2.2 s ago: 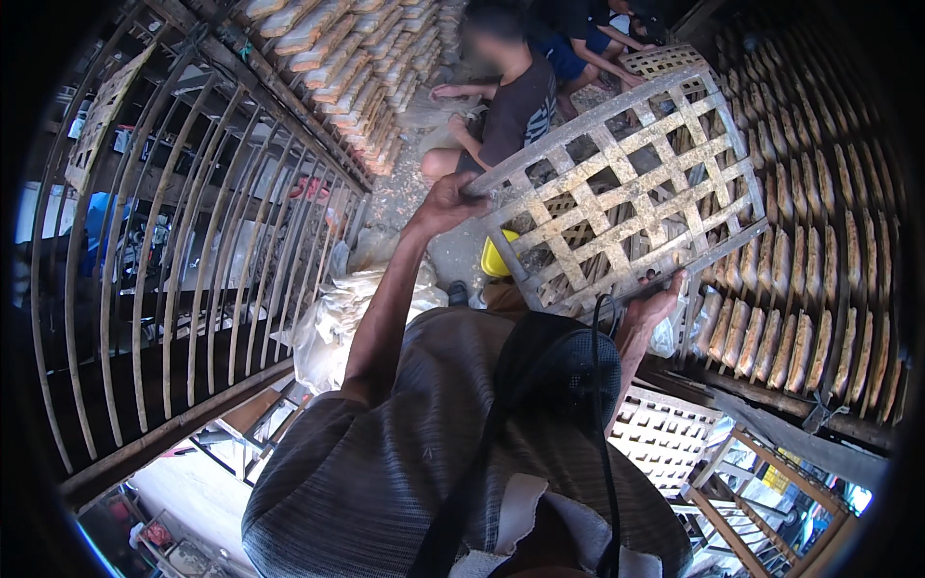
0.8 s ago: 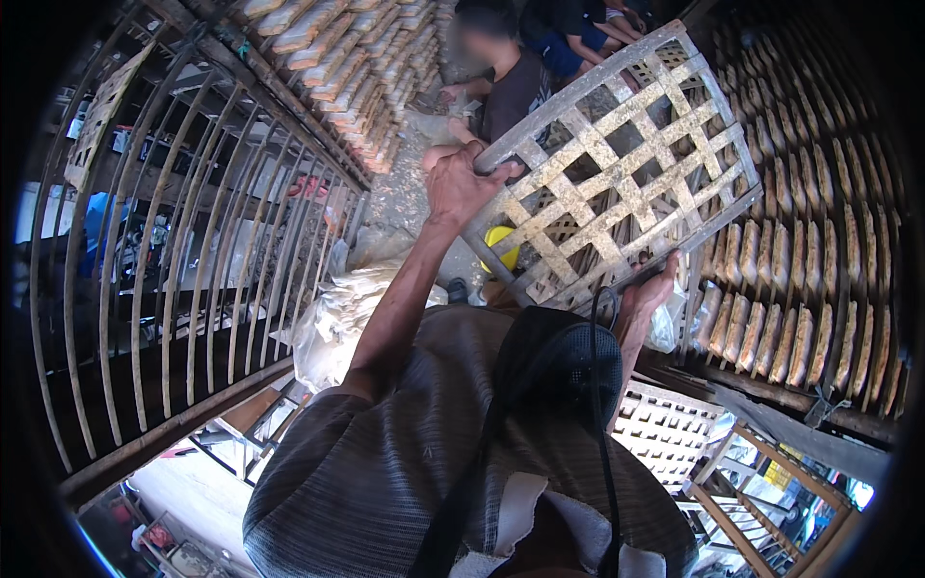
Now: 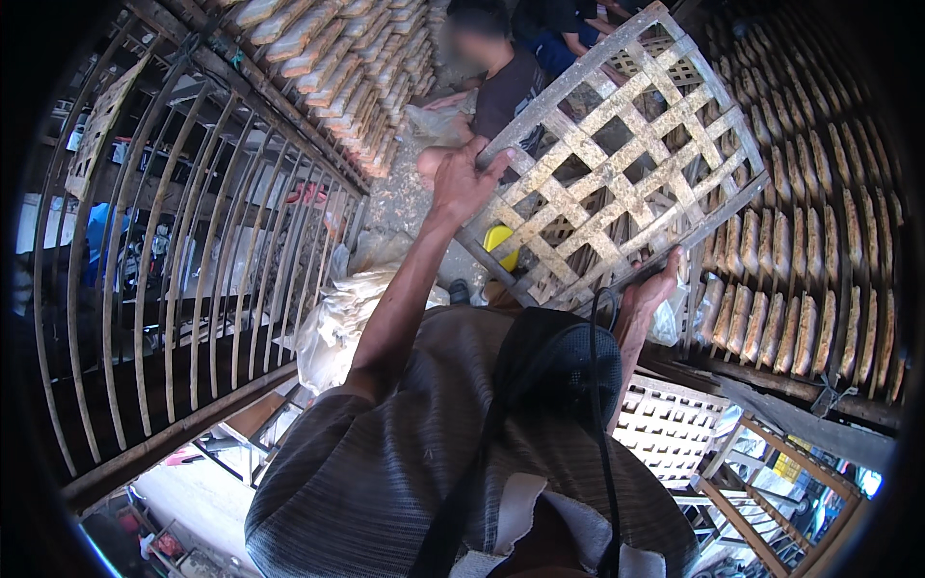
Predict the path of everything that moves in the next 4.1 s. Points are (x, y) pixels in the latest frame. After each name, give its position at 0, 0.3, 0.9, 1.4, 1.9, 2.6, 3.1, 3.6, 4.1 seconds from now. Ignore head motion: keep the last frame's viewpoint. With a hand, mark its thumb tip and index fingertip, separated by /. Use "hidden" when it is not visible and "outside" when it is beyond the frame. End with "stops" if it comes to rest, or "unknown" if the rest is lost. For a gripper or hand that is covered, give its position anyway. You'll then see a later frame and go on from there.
woven bamboo lattice tray: (622, 168) (616, 167) (605, 176) (567, 153) (570, 143) (583, 157) (570, 149) (575, 152) (577, 145)
left hand: (514, 158)/(494, 153) (523, 178)/(504, 161) (502, 138)/(502, 157) (455, 122)/(467, 141) (450, 124)/(467, 139) (460, 131)/(467, 156) (454, 133)/(459, 163) (460, 136)/(468, 157) (461, 135)/(469, 161)
right hand: (682, 250)/(667, 240) (680, 250)/(665, 242) (679, 250)/(664, 237) (614, 261)/(624, 242) (627, 237)/(634, 228) (649, 236)/(639, 235) (625, 246)/(626, 242) (656, 246)/(646, 241) (630, 254)/(635, 243)

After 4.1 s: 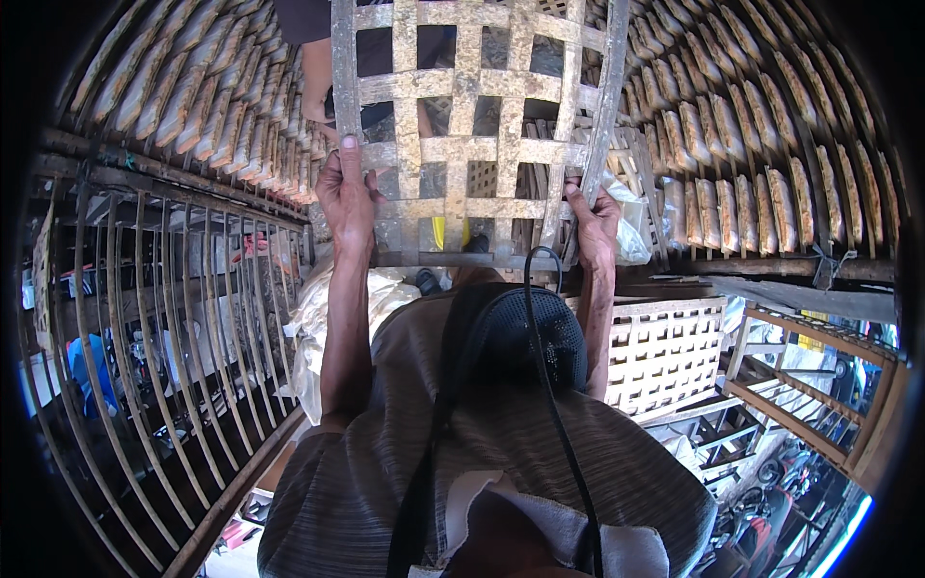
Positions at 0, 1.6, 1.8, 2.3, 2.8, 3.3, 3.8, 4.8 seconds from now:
woven bamboo lattice tray: (471, 101) (460, 110) (459, 104) (463, 103) (455, 104) (465, 107) (478, 113) (485, 123)
left hand: (348, 140)/(367, 162) (337, 157)/(360, 179) (335, 154)/(358, 175) (329, 158)/(351, 174) (323, 173)/(344, 193) (325, 181)/(343, 203) (331, 188)/(337, 218) (339, 192)/(343, 224)
right hand: (569, 189)/(571, 176) (591, 156)/(575, 163) (591, 135)/(577, 143) (600, 115)/(582, 117) (603, 98)/(582, 104) (621, 98)/(595, 105) (639, 97)/(607, 105) (670, 105)/(629, 107)

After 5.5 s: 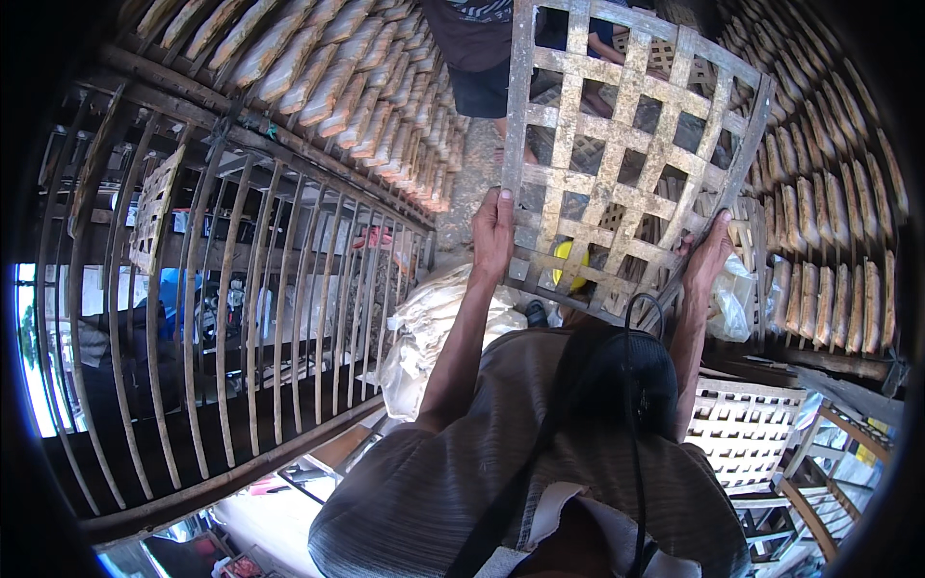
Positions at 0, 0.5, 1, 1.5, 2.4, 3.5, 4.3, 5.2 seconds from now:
woven bamboo lattice tray: (622, 166) (625, 153) (607, 145) (603, 155) (608, 178) (606, 187) (608, 188) (589, 175)
left hand: (507, 188)/(512, 215) (503, 154)/(523, 177) (476, 138)/(498, 172) (462, 121)/(491, 149) (453, 74)/(494, 111) (481, 101)/(483, 102) (499, 109)/(493, 99) (487, 150)/(477, 115)
right hand: (728, 213)/(699, 224) (727, 209)/(702, 217) (719, 203)/(695, 204) (722, 214)/(697, 224) (724, 227)/(701, 231) (715, 222)/(695, 231) (718, 230)/(699, 241) (700, 210)/(680, 221)

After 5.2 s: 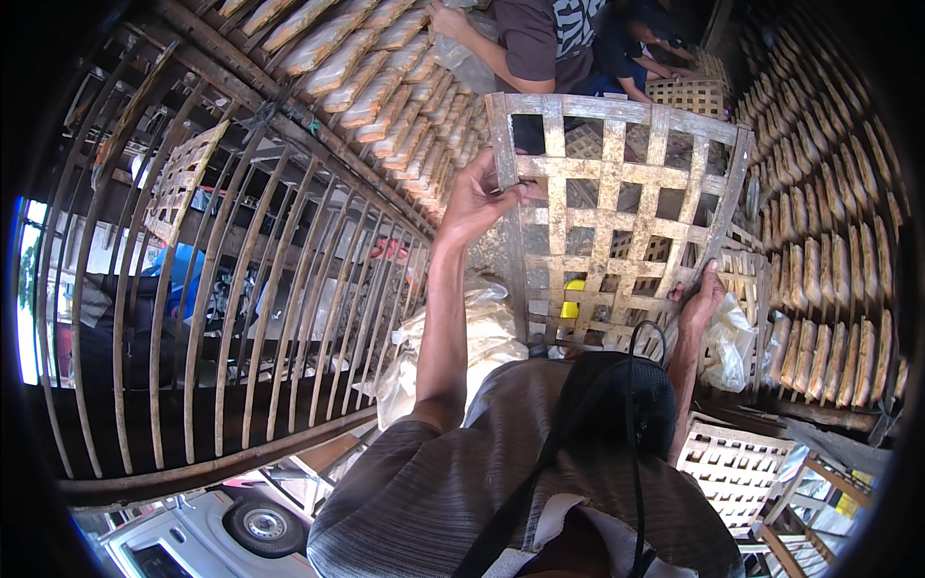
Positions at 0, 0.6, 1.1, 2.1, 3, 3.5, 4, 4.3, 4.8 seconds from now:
woven bamboo lattice tray: (616, 220) (623, 218) (637, 206) (638, 212) (653, 211) (662, 212) (668, 216) (667, 216) (659, 207)
left hand: (525, 184)/(520, 149) (545, 185)/(544, 165) (559, 202)/(556, 196) (556, 194)/(559, 192) (553, 220)/(555, 217) (567, 224)/(568, 218) (558, 249)/(567, 232) (551, 252)/(559, 236) (548, 249)/(549, 234)
right hand: (712, 261)/(692, 270) (720, 268)/(698, 281) (727, 270)/(705, 270) (729, 274)/(704, 276) (733, 276)/(710, 275) (740, 280)/(716, 277) (743, 286)/(720, 283) (744, 284)/(720, 285) (739, 271)/(717, 268)

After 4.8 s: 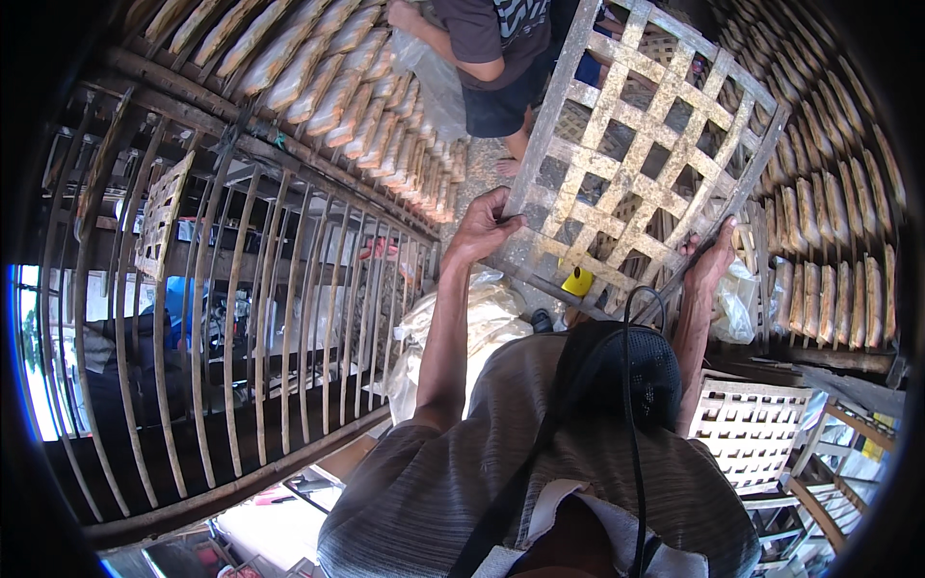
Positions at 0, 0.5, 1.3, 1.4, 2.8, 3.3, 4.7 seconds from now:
woven bamboo lattice tray: (640, 165) (634, 166) (648, 177) (647, 177) (607, 187) (611, 257) (550, 251)
left hand: (531, 222)/(531, 207) (532, 221)/(532, 216) (498, 194)/(502, 181) (496, 194)/(500, 180) (577, 218)/(573, 186) (630, 167)/(637, 168) (523, 354)/(515, 353)
right hand: (733, 220)/(709, 221) (731, 217)/(708, 220) (737, 243)/(719, 236) (736, 242)/(719, 234) (673, 241)/(661, 233) (655, 288)/(646, 287) (574, 282)/(583, 285)

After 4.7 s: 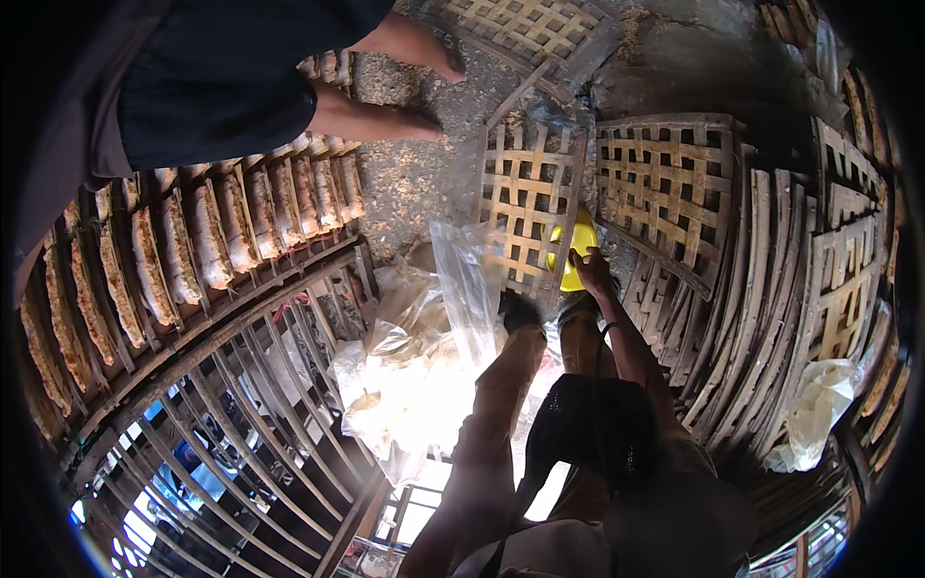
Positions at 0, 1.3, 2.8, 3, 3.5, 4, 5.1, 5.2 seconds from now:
woven bamboo lattice tray: (529, 205) (655, 315) hidden hidden hidden hidden hidden hidden
left hand: (515, 407)/(506, 397) (356, 153)/(397, 152) unknown
right hand: (576, 255)/(590, 249) (749, 421)/(749, 407) unknown

